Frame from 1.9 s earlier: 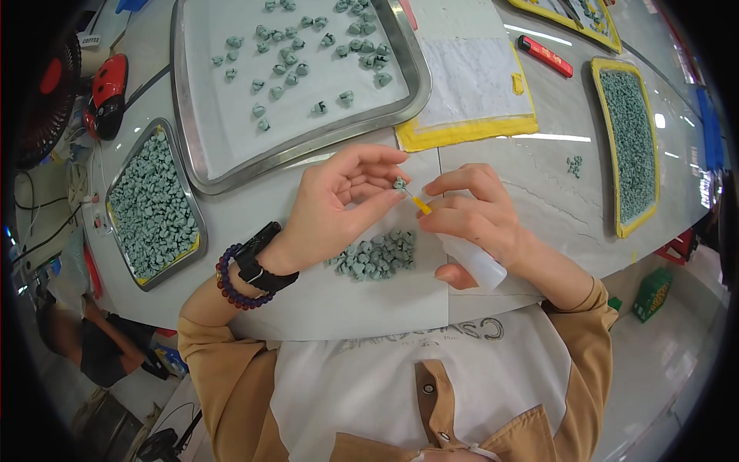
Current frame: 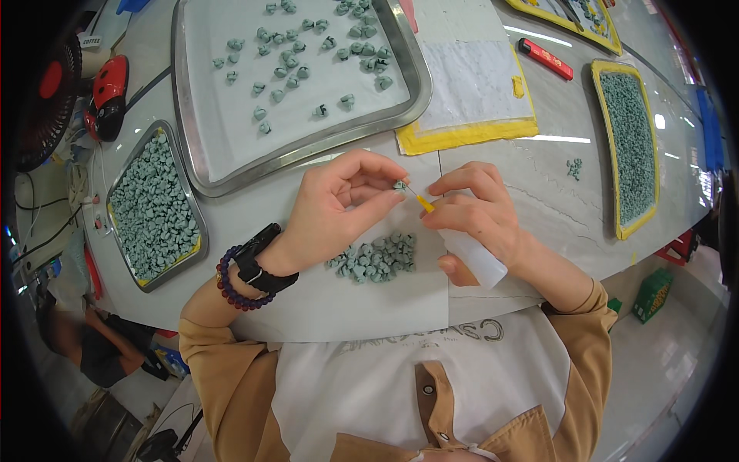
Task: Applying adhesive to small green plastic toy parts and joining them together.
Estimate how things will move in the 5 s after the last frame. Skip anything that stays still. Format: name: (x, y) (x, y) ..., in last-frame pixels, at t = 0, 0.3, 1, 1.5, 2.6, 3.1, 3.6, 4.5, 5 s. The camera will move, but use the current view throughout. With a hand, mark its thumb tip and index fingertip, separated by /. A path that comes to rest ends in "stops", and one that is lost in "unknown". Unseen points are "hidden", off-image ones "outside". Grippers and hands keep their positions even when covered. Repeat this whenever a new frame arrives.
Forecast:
white glue bottle with yellow nozzle: (471, 253) (469, 251) (475, 188) (482, 190) stops
small green plastic toy part: hidden (398, 186) (390, 178) (396, 173) (394, 180) (394, 172) (399, 180) (386, 176) (390, 184)
pink paper slip: (409, 15) (409, 15) (409, 15) (409, 15) (411, 21) (405, 175) (429, 131) (456, 33) (515, 67)
right hand: (428, 254)/(432, 223) (426, 251)/(430, 221) (485, 179)/(472, 155) (533, 150)/(515, 128) (416, 19)/(412, 7) (429, 175)/(421, 170) (452, 144)/(445, 138) (475, 59)/(475, 38) (490, 53)/(493, 41)

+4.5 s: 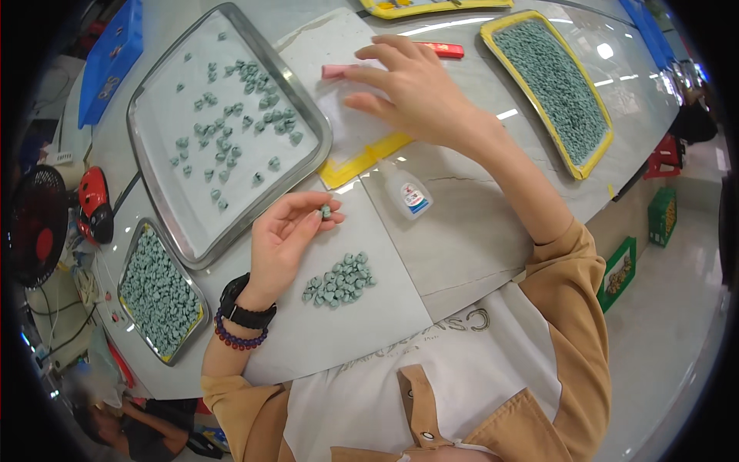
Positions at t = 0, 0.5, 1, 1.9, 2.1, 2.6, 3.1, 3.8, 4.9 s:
small green plastic toy part: (326, 211) (330, 217) (330, 220) (337, 217) (340, 219) (343, 222) (341, 223) (341, 225) (345, 229)
pink paper slip: (336, 72) (403, 72) (525, 124) stops
left hand: (316, 215)/(327, 195) (320, 221)/(333, 205) (321, 226)/(331, 208) (332, 230)/(341, 202) (336, 232)/(344, 204) (335, 228)/(347, 209) (330, 229)/(343, 209) (334, 234)/(344, 212) (339, 239)/(349, 217)
right hand: (362, 85)/(352, 68) (377, 72)/(374, 61) (514, 128)/(513, 123) (362, 221)/(355, 218) (363, 222)/(354, 219) (362, 225)/(355, 222) (360, 220)/(357, 216) (360, 224)/(356, 220) (365, 230)/(359, 230)

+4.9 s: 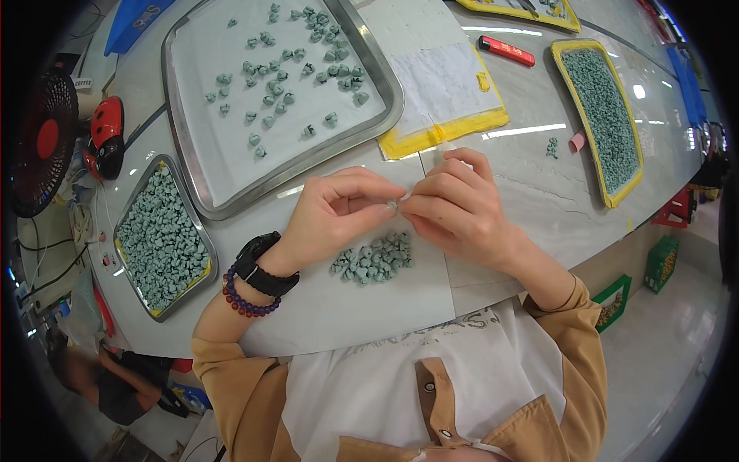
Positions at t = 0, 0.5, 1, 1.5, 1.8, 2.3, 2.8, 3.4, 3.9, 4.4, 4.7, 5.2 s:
white glue bottle with yellow nozzle: (441, 154) (441, 154) (441, 154) (448, 168) (451, 175) (455, 185) (453, 180) (451, 180) (482, 211) (472, 177) (475, 200) (471, 186)
left hand: (384, 213)/(400, 193) (380, 207)/(399, 185) (383, 207)/(401, 189) (382, 209)/(398, 194) (372, 199)/(390, 184) (413, 270)/(436, 227) (390, 233)/(397, 223) (396, 254)/(410, 250) (379, 193)/(399, 179) (387, 164)/(400, 154) (378, 166)/(394, 147) (392, 172)/(399, 150)
right hand: (414, 210)/(412, 207) (413, 205)/(412, 203) (414, 200)/(414, 198) (414, 204)/(413, 199) (422, 207)/(420, 198) (458, 213)/(440, 172) (445, 205)/(441, 168) (451, 198)/(445, 161) (439, 209)/(462, 177) (416, 179)/(445, 142) (426, 218)/(440, 165) (425, 182)/(437, 144)

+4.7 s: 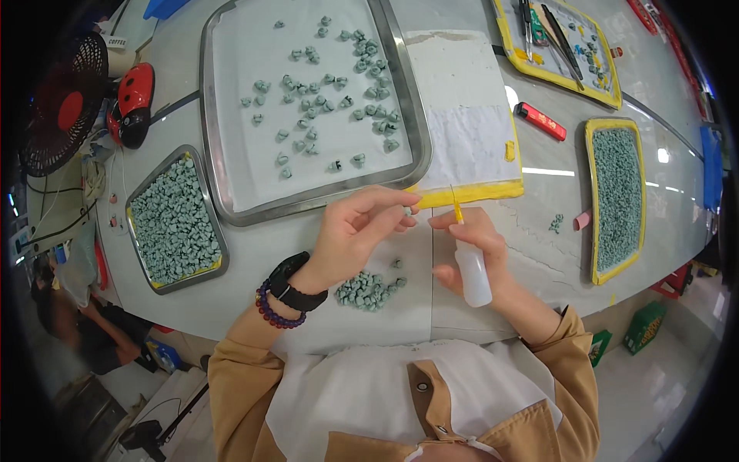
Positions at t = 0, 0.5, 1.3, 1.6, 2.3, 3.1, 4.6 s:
white glue bottle with yellow nozzle: (471, 268) (472, 253) (455, 255) (458, 242) (453, 274) (447, 281) (462, 281)
small green plastic toy part: (408, 211) (415, 214) (414, 211) (415, 207) (408, 221) (408, 229) (407, 227)
left hand: (395, 213)/(413, 198) (406, 221)/(417, 202) (405, 218)/(416, 202) (404, 213)/(415, 199) (395, 226)/(407, 211) (402, 241)/(416, 218) (402, 241)/(413, 216)
right hand: (426, 270)/(450, 230) (434, 235)/(452, 210) (434, 236)/(439, 214) (434, 227)/(443, 200) (426, 251)/(431, 238) (422, 258)/(423, 241) (433, 297)/(428, 253)

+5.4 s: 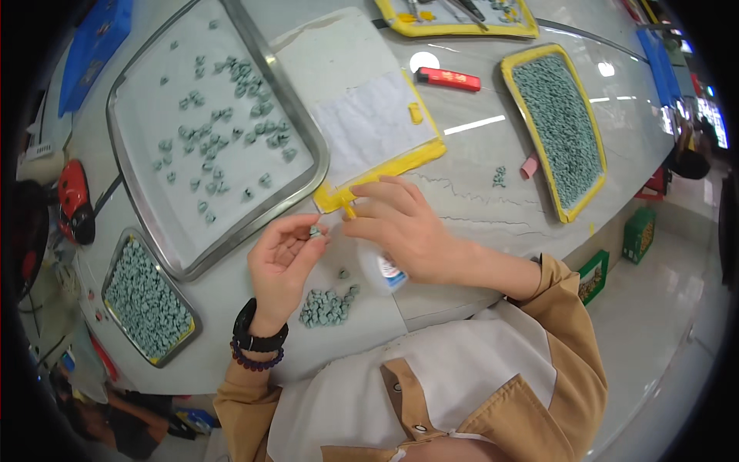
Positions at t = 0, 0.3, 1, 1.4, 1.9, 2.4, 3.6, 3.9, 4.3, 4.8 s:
white glue bottle with yellow nozzle: (379, 261) (387, 245) stops
small green plastic toy part: (315, 231) (314, 232) (337, 229) (336, 231) (335, 233) (334, 236) (340, 253) stops
left hand: (319, 243)/(313, 215) (315, 244)/(313, 219) (331, 237)/(333, 212) (328, 246)/(339, 223) (330, 249)/(341, 229) (334, 248)/(343, 222) (335, 256)/(329, 242) stops
right hand: (363, 259)/(352, 237) (482, 202)/(482, 197) (503, 205)/(506, 201) (356, 224)/(340, 221) (357, 229)/(345, 228) (349, 228)/(344, 219) (349, 250)/(348, 240) (345, 253)/(348, 245) unknown

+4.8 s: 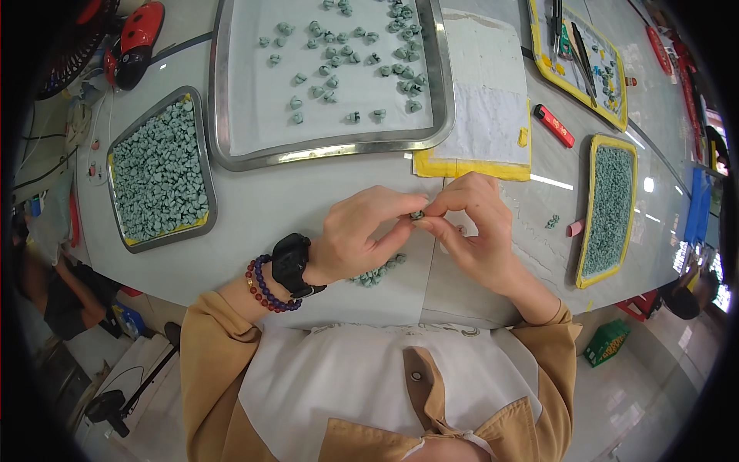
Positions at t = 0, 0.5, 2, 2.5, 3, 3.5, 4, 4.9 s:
small green plastic toy part: (417, 215) hidden (412, 213) (410, 206) (413, 199) (413, 200) (415, 204) (408, 195)
left hand: (403, 220)/(418, 198) (403, 221)/(417, 202) (396, 211)/(416, 176) (394, 213)/(416, 178) (399, 210)/(415, 189) (400, 206)/(417, 189) (404, 211)/(421, 194) (401, 204)/(414, 187)
right hand: (420, 221)/(436, 214) (417, 223)/(433, 211) (423, 219)/(418, 197) (509, 195)/(528, 161) (493, 176)/(506, 175) (432, 212)/(435, 208) (427, 215)/(434, 211) (500, 182)/(522, 150)

